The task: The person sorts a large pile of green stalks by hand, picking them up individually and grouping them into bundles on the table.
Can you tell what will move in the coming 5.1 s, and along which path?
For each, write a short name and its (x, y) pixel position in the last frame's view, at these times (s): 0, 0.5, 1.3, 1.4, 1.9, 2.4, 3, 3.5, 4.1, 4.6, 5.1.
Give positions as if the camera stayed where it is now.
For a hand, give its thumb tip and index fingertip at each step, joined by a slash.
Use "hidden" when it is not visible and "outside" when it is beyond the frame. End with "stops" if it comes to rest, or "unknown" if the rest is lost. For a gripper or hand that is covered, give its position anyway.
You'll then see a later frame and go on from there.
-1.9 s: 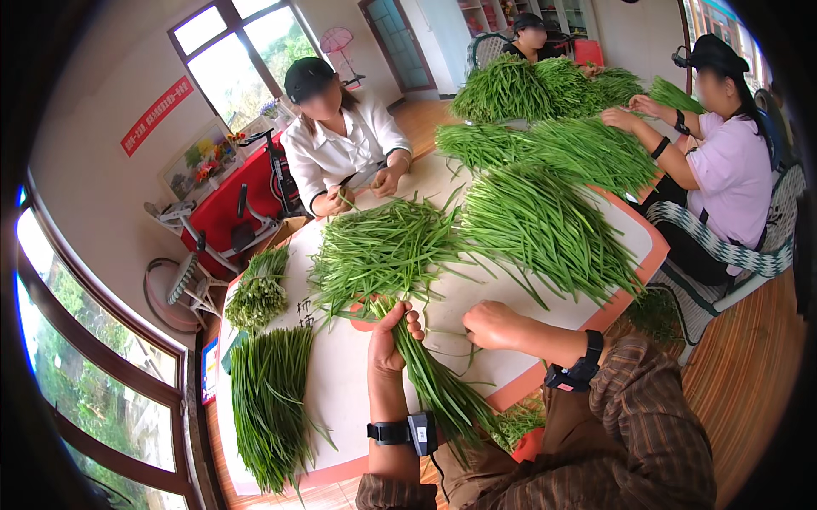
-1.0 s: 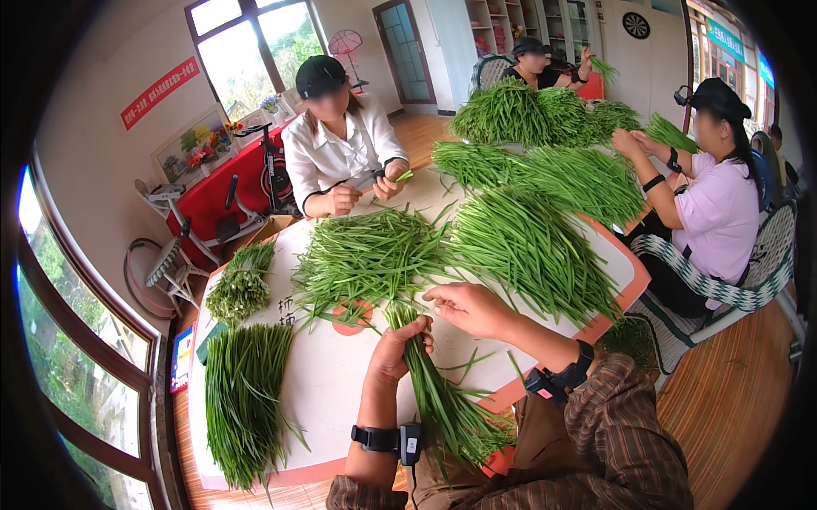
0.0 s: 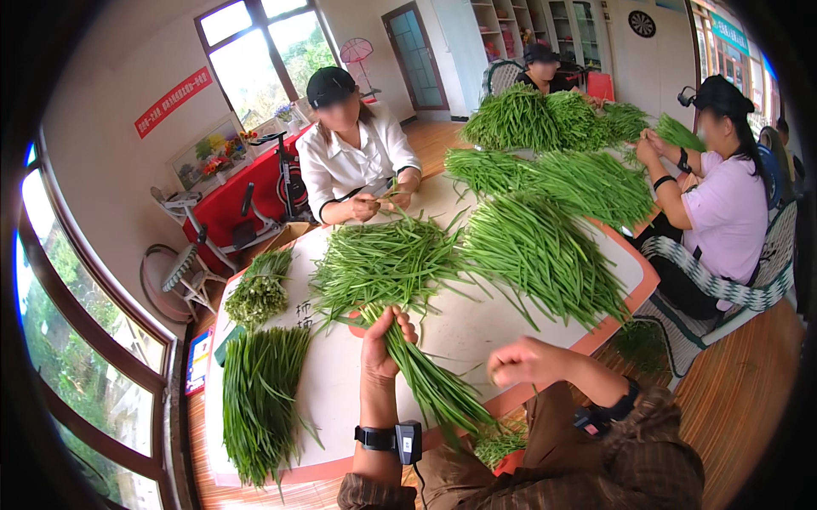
thick bundle of green stalks: (423, 371) (284, 409) (161, 427) (153, 428) (177, 417) (222, 397) (260, 395) hidden hidden hidden hidden
left hand: (384, 310)/(394, 312) (200, 334)/(211, 331) (101, 359)/(107, 362) (100, 359)/(105, 361) (153, 357)/(156, 363) (210, 354)/(209, 360) (251, 328)/(238, 334) (234, 331)/(221, 339) (237, 346)/(218, 350) (478, 376)/(490, 370) (486, 337)/(497, 335)
right hand: (496, 377)/(499, 382) (506, 440)/(512, 438) (532, 375)/(540, 371) (535, 373)/(543, 370) (509, 442)/(510, 434) (486, 401)/(489, 396) (489, 391)/(491, 385) (485, 394)/(487, 390) (477, 400)/(481, 397) (519, 243)/(528, 223) (501, 234)/(518, 208)

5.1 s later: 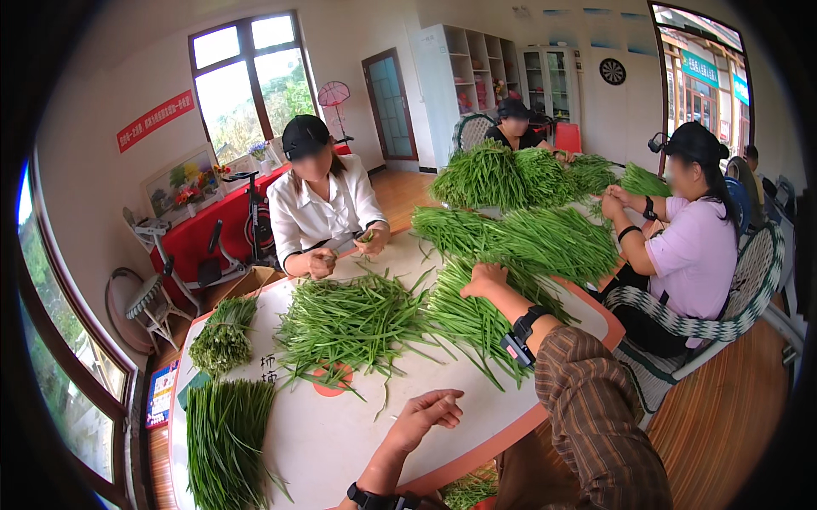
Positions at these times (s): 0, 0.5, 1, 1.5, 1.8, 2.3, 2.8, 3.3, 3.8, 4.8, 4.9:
large handful of green stalks: (500, 310) (523, 291) (536, 279) (515, 307) (516, 301) (538, 279) (527, 240) (478, 344) (458, 370) (460, 363) (460, 363)
left hand: (450, 398)/(460, 395) (417, 378)/(429, 377) (413, 376)/(423, 374) (411, 380)/(423, 380) (417, 375)/(427, 375) (419, 375)/(431, 375) (417, 376)/(427, 378) (401, 373)/(412, 373) (386, 372)/(393, 373) (398, 373)/(404, 376) (399, 372)/(405, 375)
right hand: (464, 294)/(481, 267) (495, 259)/(508, 252) (507, 252)/(527, 237) (467, 301)/(492, 263) (479, 289)/(494, 256) (508, 251)/(510, 230) (505, 216)/(497, 192) (437, 339)/(437, 312) (441, 383)/(437, 342) (434, 336)/(444, 331) (436, 337)/(444, 331)

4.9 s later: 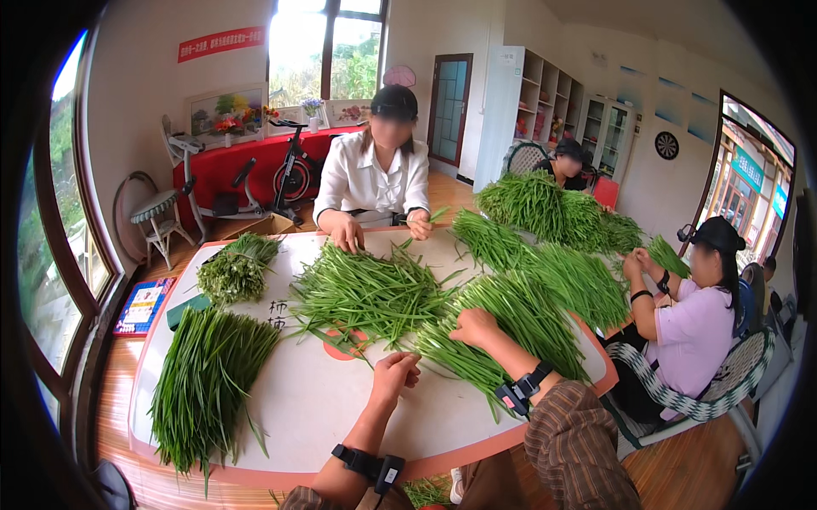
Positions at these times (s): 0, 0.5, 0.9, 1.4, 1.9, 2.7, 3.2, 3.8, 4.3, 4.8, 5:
thin bundle of green stalks: hidden (494, 359) (494, 359) (527, 339) (469, 385) (443, 404) (440, 411) (428, 406) (413, 411) stops
right hand: (456, 333)/(464, 331) (474, 333)/(473, 334) (480, 332)/(482, 329) (540, 305)/(538, 307) (466, 357)/(458, 350) (489, 373)/(481, 377) (469, 372)/(470, 370) (482, 329)/(500, 343) (460, 366)/(459, 370) (443, 377)/(448, 380) (469, 352)/(474, 354)

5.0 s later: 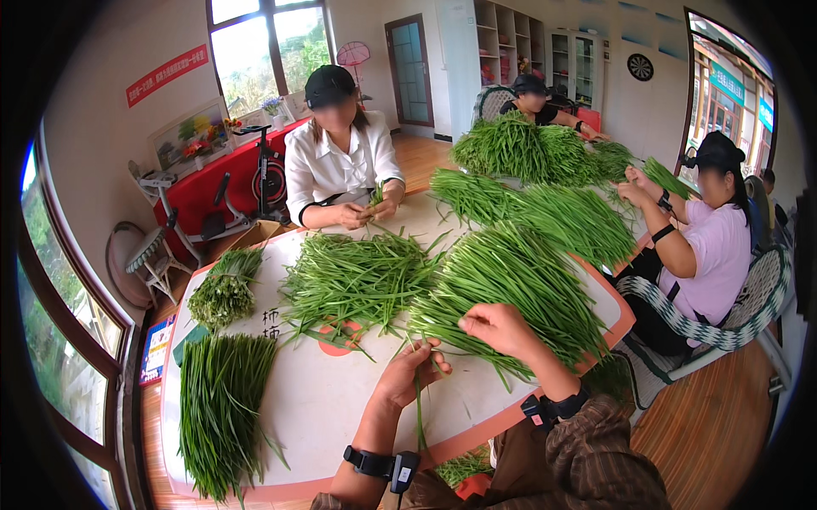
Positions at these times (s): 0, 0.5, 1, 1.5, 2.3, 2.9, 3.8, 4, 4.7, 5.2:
left hand: (426, 343)/(438, 344) (417, 341)/(427, 340) (426, 341)/(438, 337) (439, 351)/(449, 358) (418, 340)/(430, 344) (415, 337)/(427, 335) (397, 332)/(410, 332) (383, 332)/(398, 332) (388, 333)/(402, 335) (398, 334)/(413, 334)
right hand: (463, 323)/(470, 324) (472, 317)/(478, 316) (446, 348)/(450, 346) (430, 336)/(426, 324) (468, 299)/(473, 298) (464, 315)/(467, 311) (451, 365)/(459, 359) (466, 368)/(476, 367) (513, 311)/(517, 309) (450, 305)/(455, 305)

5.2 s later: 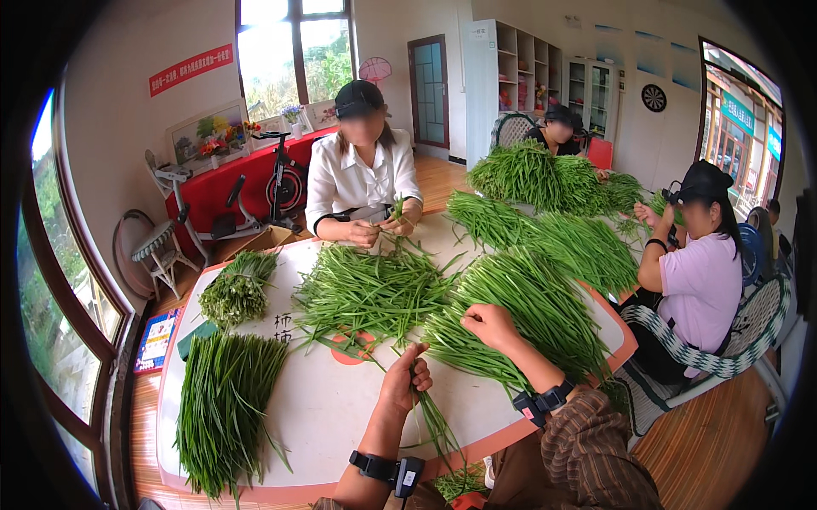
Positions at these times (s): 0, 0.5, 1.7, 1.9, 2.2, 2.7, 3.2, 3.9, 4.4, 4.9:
left hand: (413, 345)/(428, 346) (414, 344)/(426, 345) (409, 343)/(421, 346) (415, 343)/(427, 343) (421, 347)/(432, 342) (394, 339)/(407, 343) (417, 345)/(431, 348) (421, 344)/(434, 342) (426, 347)/(436, 350) (442, 357)/(449, 363)
right hand: (464, 321)/(469, 322) (456, 376)/(456, 373) (459, 346)/(466, 341) (471, 334)/(474, 330) (487, 301)/(489, 298) (468, 356)/(473, 357) (468, 353)/(475, 347) (462, 352)/(468, 345) (443, 367)/(450, 368) (454, 347)/(454, 343)

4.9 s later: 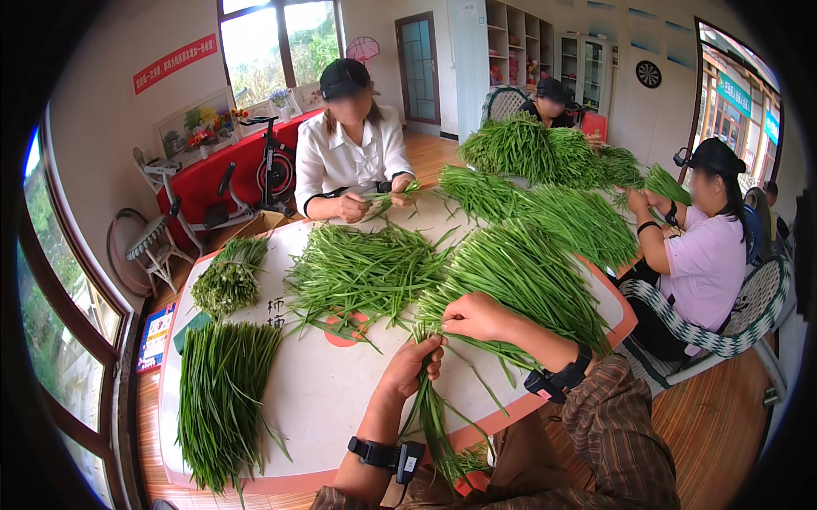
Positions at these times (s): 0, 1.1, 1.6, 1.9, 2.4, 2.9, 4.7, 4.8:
thin bundle of green stalks: (429, 403) (425, 393) (421, 393) (420, 389) (420, 390) (424, 382) (431, 381) (435, 387)
left hand: (436, 337)/(443, 343) (404, 322)/(414, 324) (398, 322)/(412, 321) (398, 323)/(412, 322) (397, 325)/(406, 321) (399, 324)/(409, 329) (419, 328)/(428, 331) (427, 332)/(437, 336)
right hand: (447, 326)/(447, 322) (494, 465)/(493, 460) (458, 353)/(466, 346) (450, 351)/(453, 345) (437, 349)/(443, 346) (442, 339)/(444, 334) (433, 316)/(428, 307) (440, 314)/(430, 306)

